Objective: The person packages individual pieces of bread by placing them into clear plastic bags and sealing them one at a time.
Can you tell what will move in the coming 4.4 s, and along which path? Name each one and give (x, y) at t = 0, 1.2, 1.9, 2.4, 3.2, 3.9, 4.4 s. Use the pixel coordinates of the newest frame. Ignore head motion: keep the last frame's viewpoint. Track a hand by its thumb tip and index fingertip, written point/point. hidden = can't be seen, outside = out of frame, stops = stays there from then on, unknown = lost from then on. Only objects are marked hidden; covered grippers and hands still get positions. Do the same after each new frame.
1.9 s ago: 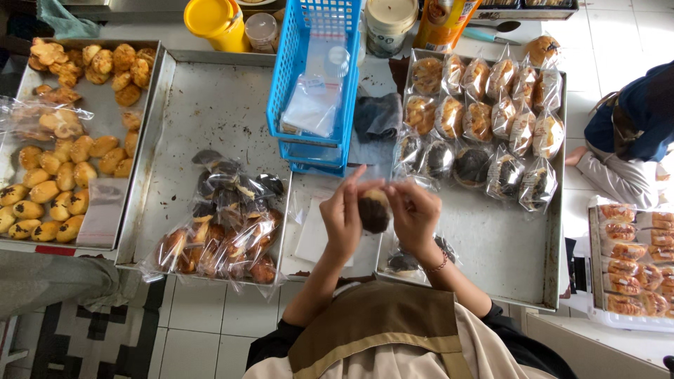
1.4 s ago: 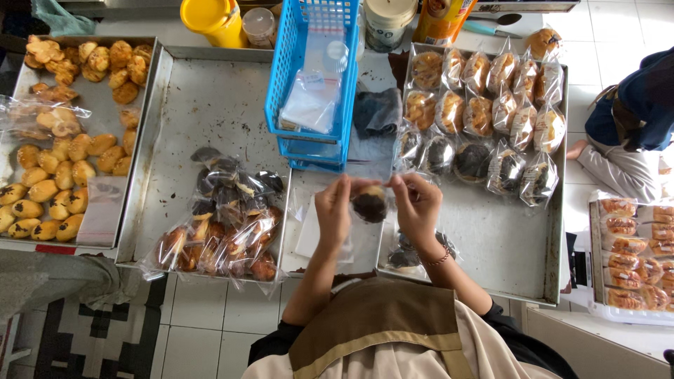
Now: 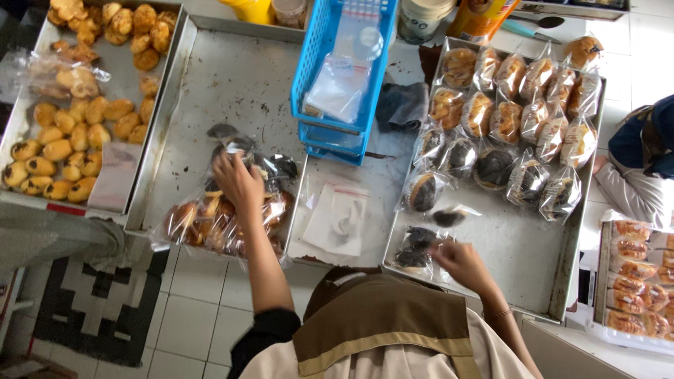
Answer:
chocolate-topped bun in clear bag: (239, 149) (243, 159) (404, 212) (389, 209) (393, 216) (398, 208) (390, 214)
left hand: (251, 168)/(241, 153) (244, 145)/(244, 150) (399, 182)/(398, 193) (374, 176)/(382, 187) (371, 182)/(393, 181) (378, 179)/(388, 178) (380, 178)/(384, 170)
right hand: (432, 253)/(434, 251) (459, 241)/(460, 202) (410, 222)/(420, 199) (386, 228)/(399, 213) (429, 191)/(428, 194) (440, 190)/(435, 193) (407, 189)/(411, 180)

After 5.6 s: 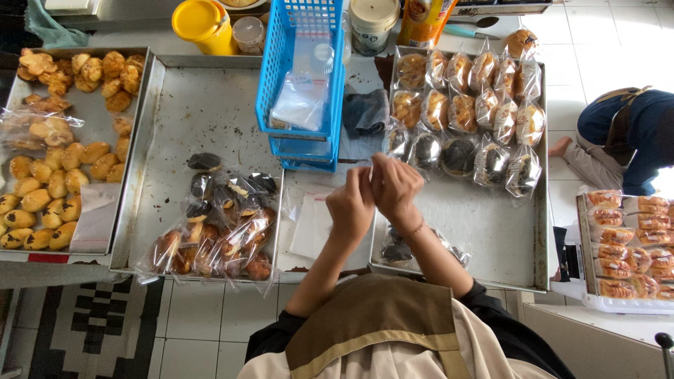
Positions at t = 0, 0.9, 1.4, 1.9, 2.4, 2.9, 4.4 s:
chocolate-topped bun in clear bag: (369, 195) (356, 170) (357, 194) (355, 185) (349, 153) (345, 173) hidden
left hand: (370, 172)/(366, 170) (374, 179)/(367, 177) (343, 174)/(349, 157) (336, 165)/(349, 168) (328, 169)/(337, 169) (333, 176)/(341, 166) (232, 197)/(230, 202)
right hand: (371, 159)/(373, 161) (350, 182)/(359, 181) (356, 191)/(355, 179) (373, 163)/(369, 165) (366, 168)/(366, 177) (362, 190)/(365, 202) (420, 225)/(424, 219)

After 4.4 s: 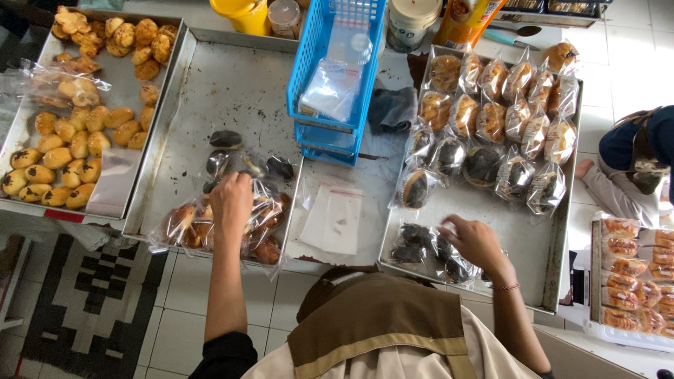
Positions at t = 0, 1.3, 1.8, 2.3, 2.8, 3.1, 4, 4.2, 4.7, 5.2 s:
chocolate-topped bun in clear bag: (234, 181) (387, 204) (396, 208) (403, 208) (375, 195) (357, 188) (357, 188) (350, 186) (379, 193) (382, 182)
chocolate-topped bun in clear bag: (251, 167) (358, 192) stops
left hand: (250, 181)/(248, 185) (379, 183)/(386, 174) (383, 180)/(392, 173) (400, 189)/(400, 172) (358, 175)/(357, 176) (336, 169)/(335, 170) (342, 170)/(343, 170) (351, 173)/(351, 171) (363, 169)/(375, 165) (356, 166)/(363, 165)
right hand: (438, 230)/(442, 224) (398, 182)/(394, 184) (421, 181)/(421, 177) (409, 174)/(408, 171) (497, 154)/(492, 156) (434, 154)/(422, 145) (369, 155)/(374, 146) (360, 189)/(366, 160) (392, 178)/(384, 164) (405, 171)/(396, 171)

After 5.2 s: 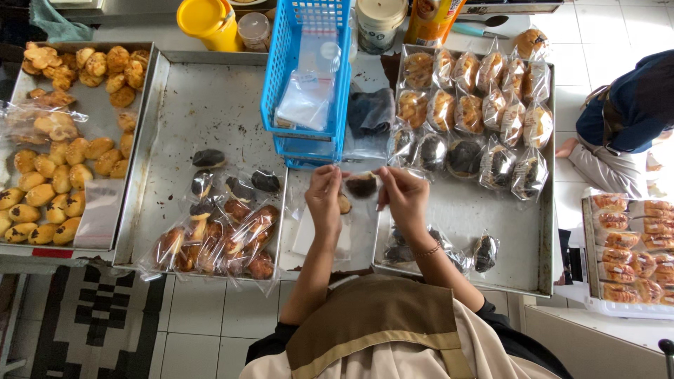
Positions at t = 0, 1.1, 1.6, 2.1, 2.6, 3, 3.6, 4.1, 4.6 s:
chocolate-topped bun in clear bag: (361, 185) (433, 206) (442, 220) (452, 234) stops
chocolate-topped bun in clear bag: (342, 203) (342, 203) (342, 203) (328, 203) (356, 196) (382, 207) (395, 199) (368, 177) (380, 201)
left hand: (337, 171)/(344, 170) (332, 186)/(326, 181) (314, 175)/(296, 168) (333, 200)/(329, 192) (353, 185)/(360, 169) (367, 189)/(379, 178) (382, 194)/(381, 175) (371, 183)/(363, 169) (368, 181)/(379, 180)
right hand: (385, 172)/(376, 172) (428, 213)/(433, 188) (399, 210)/(409, 186) (349, 228)/(352, 189) (366, 199)/(371, 175) (387, 189)/(387, 191) (384, 170)/(386, 166) (373, 215)/(376, 188) (369, 218)/(371, 191)

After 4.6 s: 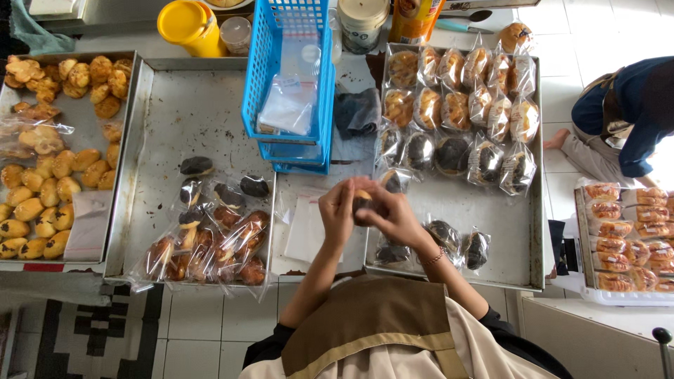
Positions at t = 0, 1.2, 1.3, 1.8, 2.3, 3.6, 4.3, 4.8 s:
chocolate-topped bun in clear bag: (363, 206) (374, 206) (391, 211) (435, 244) hidden (440, 250) stops
chocolate-topped bun in clear bag: (254, 186) (254, 186) (254, 186) (256, 183) (215, 179) (355, 223) (348, 207) (365, 210)
left hand: (354, 184)/(367, 182) (353, 196)/(354, 193) (371, 206)/(356, 192) (264, 204)/(258, 175) (213, 188)/(204, 182) (337, 190)/(345, 184) (337, 191)/(334, 183) (350, 203)/(329, 175)
right hand: (359, 221)/(359, 194) (380, 215)/(378, 190) (399, 224)/(394, 193) (424, 253)/(444, 234) (408, 224)/(415, 214) (390, 192)/(393, 190) (443, 158)/(436, 160) (355, 224)/(357, 206)

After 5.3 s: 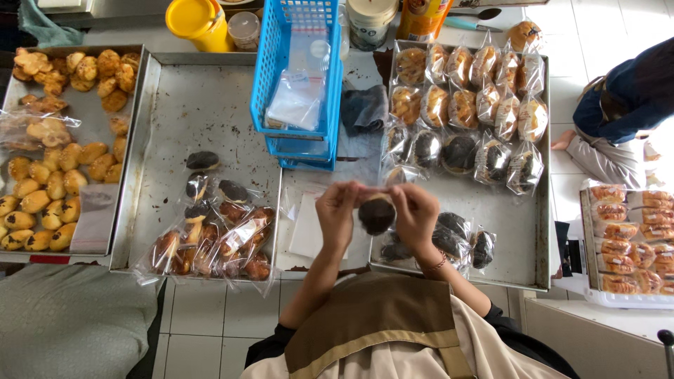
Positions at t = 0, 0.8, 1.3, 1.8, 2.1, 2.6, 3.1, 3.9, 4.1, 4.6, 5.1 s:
chocolate-topped bun in clear bag: (376, 214) (356, 186) (419, 241) hidden hidden hidden hidden (420, 248) (420, 248) hidden hidden
chocolate-topped bun in clear bag: (196, 186) (196, 186) (196, 186) (196, 186) (190, 192) (344, 214) (372, 221) (378, 215) (366, 214) (371, 195) (367, 212)
left hand: (355, 188)/(362, 189) (337, 199)/(345, 205) (323, 200)/(314, 188) (214, 203)/(177, 191) (184, 189)/(183, 194) (329, 213)/(331, 196) (354, 197)/(378, 180) (382, 208)/(381, 185) (360, 185)/(359, 182) (375, 216)/(339, 183) (350, 191)/(363, 175)
right hand: (394, 188)/(389, 191) (381, 192)/(379, 203) (415, 260)/(428, 237) (385, 226)/(394, 205) (375, 229)/(381, 212) (331, 222)/(340, 197) (388, 197)/(389, 196) (404, 164)/(396, 162) (459, 151)/(455, 154) (358, 209)/(361, 191) (391, 191)/(387, 188)

